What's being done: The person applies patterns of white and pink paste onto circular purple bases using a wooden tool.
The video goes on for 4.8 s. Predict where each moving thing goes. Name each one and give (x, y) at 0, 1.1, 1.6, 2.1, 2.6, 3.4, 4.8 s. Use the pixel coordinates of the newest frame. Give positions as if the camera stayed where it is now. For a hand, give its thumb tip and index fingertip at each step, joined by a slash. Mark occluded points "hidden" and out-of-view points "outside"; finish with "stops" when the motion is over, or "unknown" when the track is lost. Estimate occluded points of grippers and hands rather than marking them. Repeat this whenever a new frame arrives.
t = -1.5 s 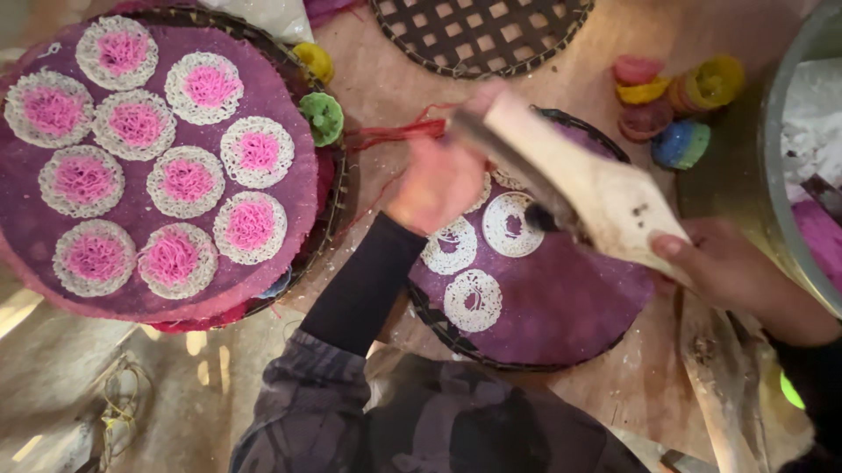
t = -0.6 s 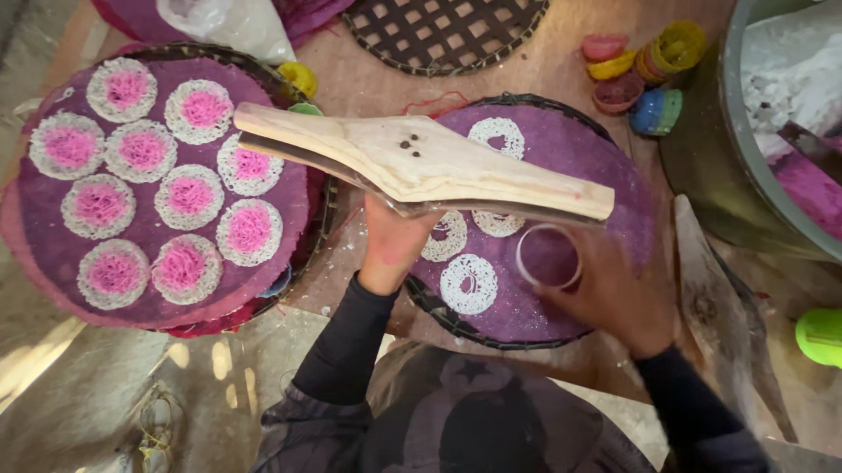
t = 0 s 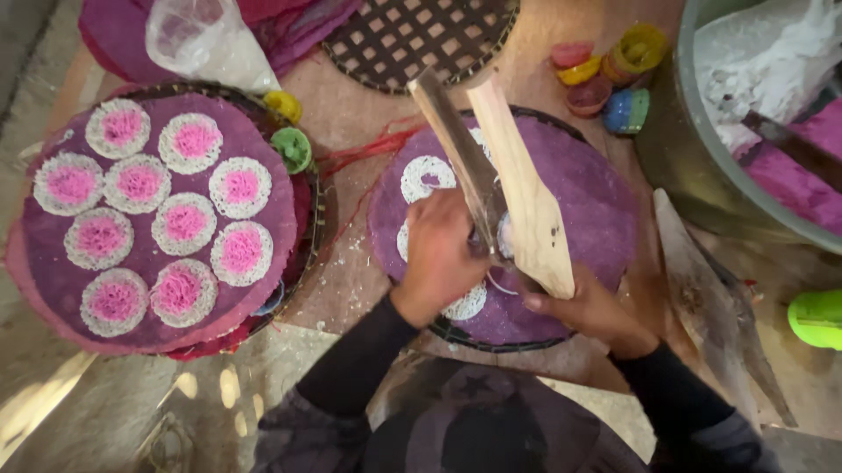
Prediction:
wooden press plunger with pale handle: (533, 217) (541, 213) (492, 229) (477, 234) (496, 228) (517, 230) (582, 224)
wooden press barrel with dark handle: (482, 204) (491, 217) (458, 249) (446, 251) (464, 245) (467, 239) (507, 247)
left hand: (497, 246)/(477, 202) (378, 180)/(344, 132) (323, 165)/(359, 198) (335, 170)/(351, 195) (364, 174)/(375, 197) (481, 220)/(480, 211) (505, 262)/(507, 237)
right hand: (534, 300)/(523, 264) (578, 284)/(569, 254) (536, 252)/(563, 277) (518, 253)/(562, 282) (541, 246)/(590, 268) (552, 258)/(558, 245) (551, 179)/(578, 125)

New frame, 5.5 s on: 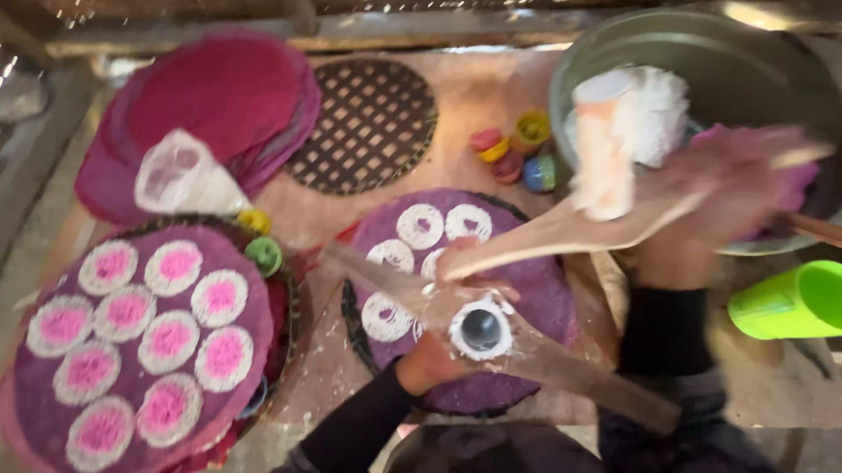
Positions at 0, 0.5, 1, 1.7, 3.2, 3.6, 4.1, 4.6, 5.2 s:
wooden press plunger with pale handle: (608, 210) (465, 211) (499, 210) (497, 214) (458, 134) (502, 112) (439, 107) (400, 127) (477, 290)
wooden press barrel with dark handle: (482, 331) (421, 322) (487, 318) (494, 321) (508, 211) (536, 179) (494, 164) (464, 174) (334, 264)
thin dark paste spatula: (683, 185) (701, 192) (705, 96) (708, 179) (701, 183) (664, 191) (606, 232) (553, 267) (663, 176)
left hand: (501, 362)/(472, 262) (451, 283)/(413, 233) (506, 287)/(494, 247) (509, 298)/(494, 254) (517, 200)/(488, 164) (549, 172)/(540, 135) (502, 161)/(487, 141) (469, 167)/(426, 151) (410, 251)/(388, 207)
right hand: (751, 133)/(714, 143) (664, 177)/(686, 179) (734, 96)/(736, 111) (664, 165)/(660, 161) (703, 186)/(693, 178) (723, 195)/(708, 180) (660, 255)/(666, 224) (603, 280)/(600, 259) (582, 197)/(594, 177)

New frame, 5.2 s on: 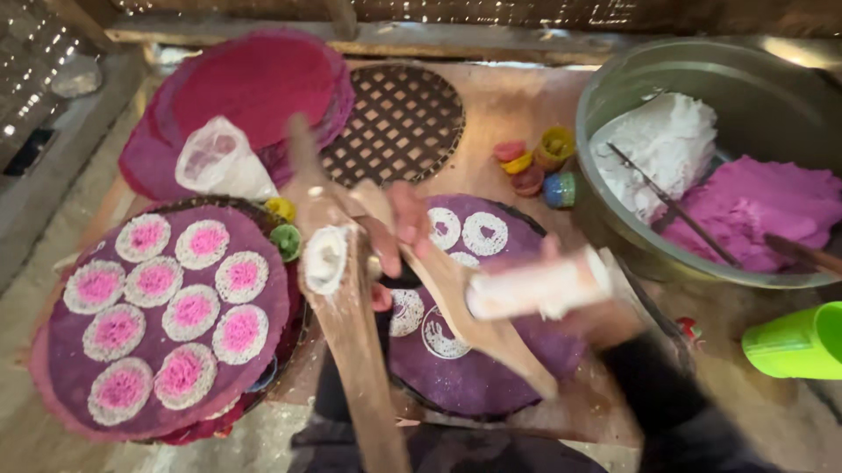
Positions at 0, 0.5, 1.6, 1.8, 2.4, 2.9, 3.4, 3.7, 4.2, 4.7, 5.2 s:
wooden press plunger with pale handle: (467, 300) (598, 276) (495, 345) (479, 310) (472, 290) (452, 295) (458, 313) (512, 297) (408, 295) (408, 300) (478, 326)
wooden press barrel with dark handle: (326, 263) (423, 301) (460, 367) (437, 329) (439, 310) (418, 312) (432, 334) (466, 307) (368, 323) (370, 326) (426, 346)
thin white ring mold: (449, 331) (449, 331) (449, 331) (449, 331) (449, 331) (449, 331) (449, 331) (449, 331) (441, 347) (471, 398) (446, 391)
left hand: (402, 255)/(384, 211) (441, 310)/(429, 276) (496, 407)/(476, 359) (480, 364)/(460, 305) (314, 243)/(342, 268) (309, 241)/(331, 255) (319, 256)/(342, 260) (393, 318)/(409, 250) (418, 318)/(400, 282) (423, 329)/(404, 293) (468, 360)/(448, 314)
right hand: (577, 215)/(590, 196) (600, 297)/(579, 225) (488, 404)/(497, 306) (516, 360)/(500, 317) (509, 299)/(527, 325) (482, 304)/(505, 322) (494, 319)/(526, 346) (535, 314)/(535, 328) (447, 376)/(432, 329) (471, 435)/(476, 352) (552, 378)/(523, 356)

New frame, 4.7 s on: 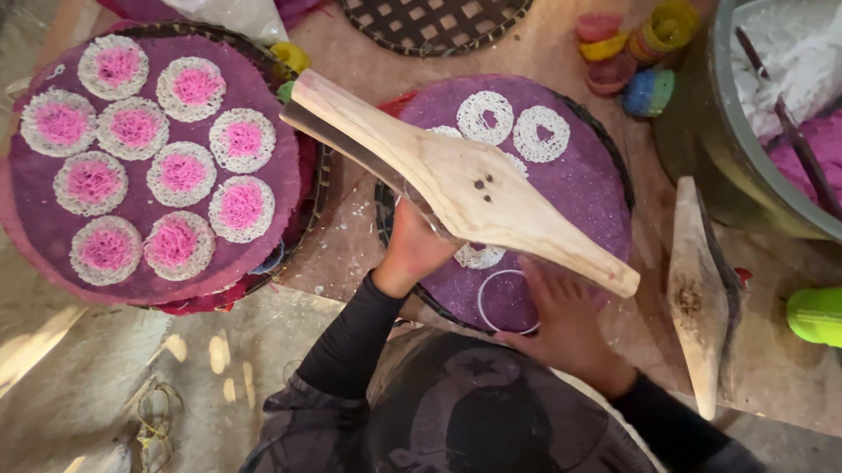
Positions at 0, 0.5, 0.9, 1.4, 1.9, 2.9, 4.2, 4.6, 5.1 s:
wooden press plunger with pale handle: (471, 188) (548, 233) (559, 266) (530, 281) (552, 278) (563, 233) (427, 197) (431, 189) (399, 181)
wooden press barrel with dark handle: (421, 210) (485, 245) (517, 289) (493, 294) (511, 291) (506, 236) (415, 236) (422, 230) (391, 222)
thin white ring mold: (510, 302) (498, 296) (498, 296) (498, 296) (498, 296) (498, 296) (570, 279) (577, 284) (577, 289)
left hand: (483, 224)/(467, 179) (530, 269)/(519, 214) (346, 173)/(428, 191) (385, 200)/(402, 232) (417, 205)/(425, 233) (531, 269)/(539, 220) (465, 228)/(445, 192) (470, 222)/(450, 185) (445, 213)/(421, 172)
right hand: (502, 336)/(526, 258) (626, 306)/(584, 273) (613, 302)/(619, 334) (576, 305)/(596, 330) (592, 307)/(624, 319) (627, 286)/(617, 293) (550, 313)/(585, 252) (556, 317)/(597, 252) (623, 193)/(654, 177)

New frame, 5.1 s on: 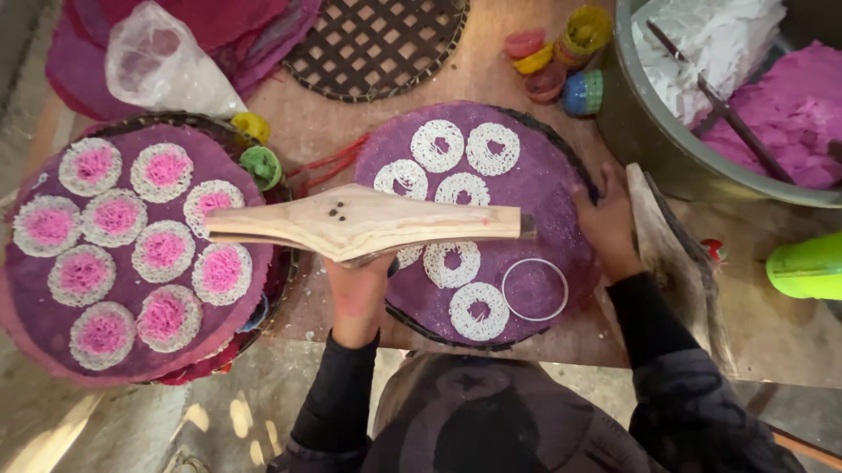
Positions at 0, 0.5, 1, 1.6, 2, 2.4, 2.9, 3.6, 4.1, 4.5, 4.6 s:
wooden press plunger with pale handle: (349, 221) (312, 222) (257, 218) (231, 240) (231, 233) (244, 219) (265, 305) (267, 401) (275, 246) (434, 247) (444, 251)
wooden press barrel with dark handle: (349, 260) (321, 264) (281, 257) (265, 275) (263, 268) (271, 258) (290, 340) (301, 427) (292, 286) (385, 267) (401, 272)
thin white ring mold: (534, 289) (527, 335) (558, 312) (627, 301) (585, 331) (592, 322) (623, 430) (633, 470) (439, 281) (434, 288) (434, 288)
woven tray with purple cloth and white paste rings: (479, 226) (493, 246) (502, 244) (545, 251) (524, 251) (522, 265) (542, 353) (632, 319) (495, 223) (483, 226) (483, 226)
left hand: (398, 242)/(368, 209) (368, 235)/(335, 205) (322, 224)/(281, 196) (298, 243)/(258, 221) (300, 231)/(263, 208) (309, 227)/(267, 193) (321, 314)/(286, 287) (335, 393)/(293, 368) (336, 266)/(285, 225) (445, 264)/(428, 225) (470, 268)/(462, 234)
right hand: (574, 187)/(602, 166) (598, 221)/(593, 211) (592, 193)/(587, 175) (609, 158)/(598, 142) (622, 197)/(626, 161) (600, 191)/(589, 155) (625, 291)/(609, 255) (771, 415)/(794, 367) (557, 303)/(589, 284) (586, 316)/(598, 286) (587, 276)/(587, 272)

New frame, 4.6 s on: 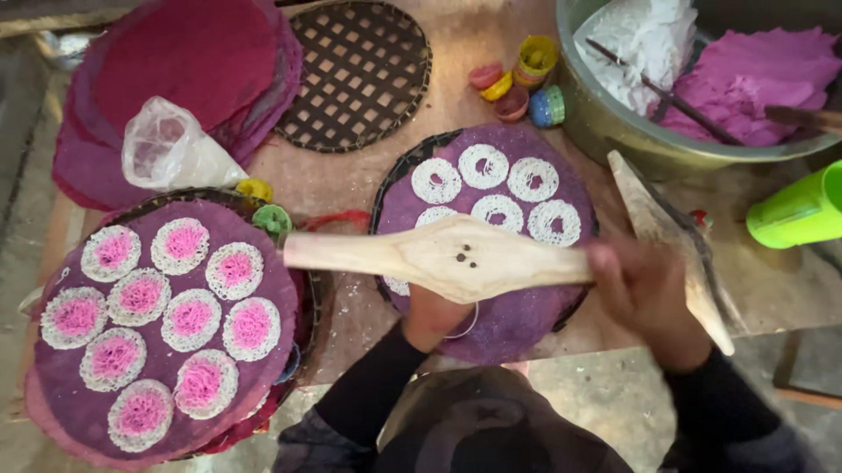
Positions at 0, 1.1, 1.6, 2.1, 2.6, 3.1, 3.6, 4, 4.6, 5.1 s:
wooden press plunger with pale handle: (458, 258) (667, 171) (427, 180) (438, 155) (407, 179) (465, 108) (450, 68) (423, 77) (407, 110) (389, 141)
wooden press barrel with dark handle: (421, 288) (473, 272) (399, 305) (453, 274) (424, 282) (506, 190) (528, 147) (497, 140) (496, 181) (462, 184)
thin dark paste spatula: (662, 92) (662, 92) (662, 92) (709, 24) (693, 21) (719, 96) (645, 128) (609, 174) (569, 196) (551, 231)
left hand: (484, 272)/(471, 240) (485, 301)/(479, 246) (381, 232)/(419, 244) (410, 196)/(446, 210) (365, 205)/(379, 193) (498, 159)/(460, 135) (534, 124)/(528, 106) (504, 130)/(484, 100) (486, 152)/(481, 127) (439, 154)/(413, 166)
right hand: (595, 248)/(594, 247) (650, 115)/(642, 88) (600, 92)/(599, 73) (713, 21)/(713, 26) (663, 19)/(658, 22) (733, 88)/(720, 86) (686, 129)/(662, 122) (686, 189)/(654, 143) (646, 211)/(605, 176) (583, 241)/(577, 222)

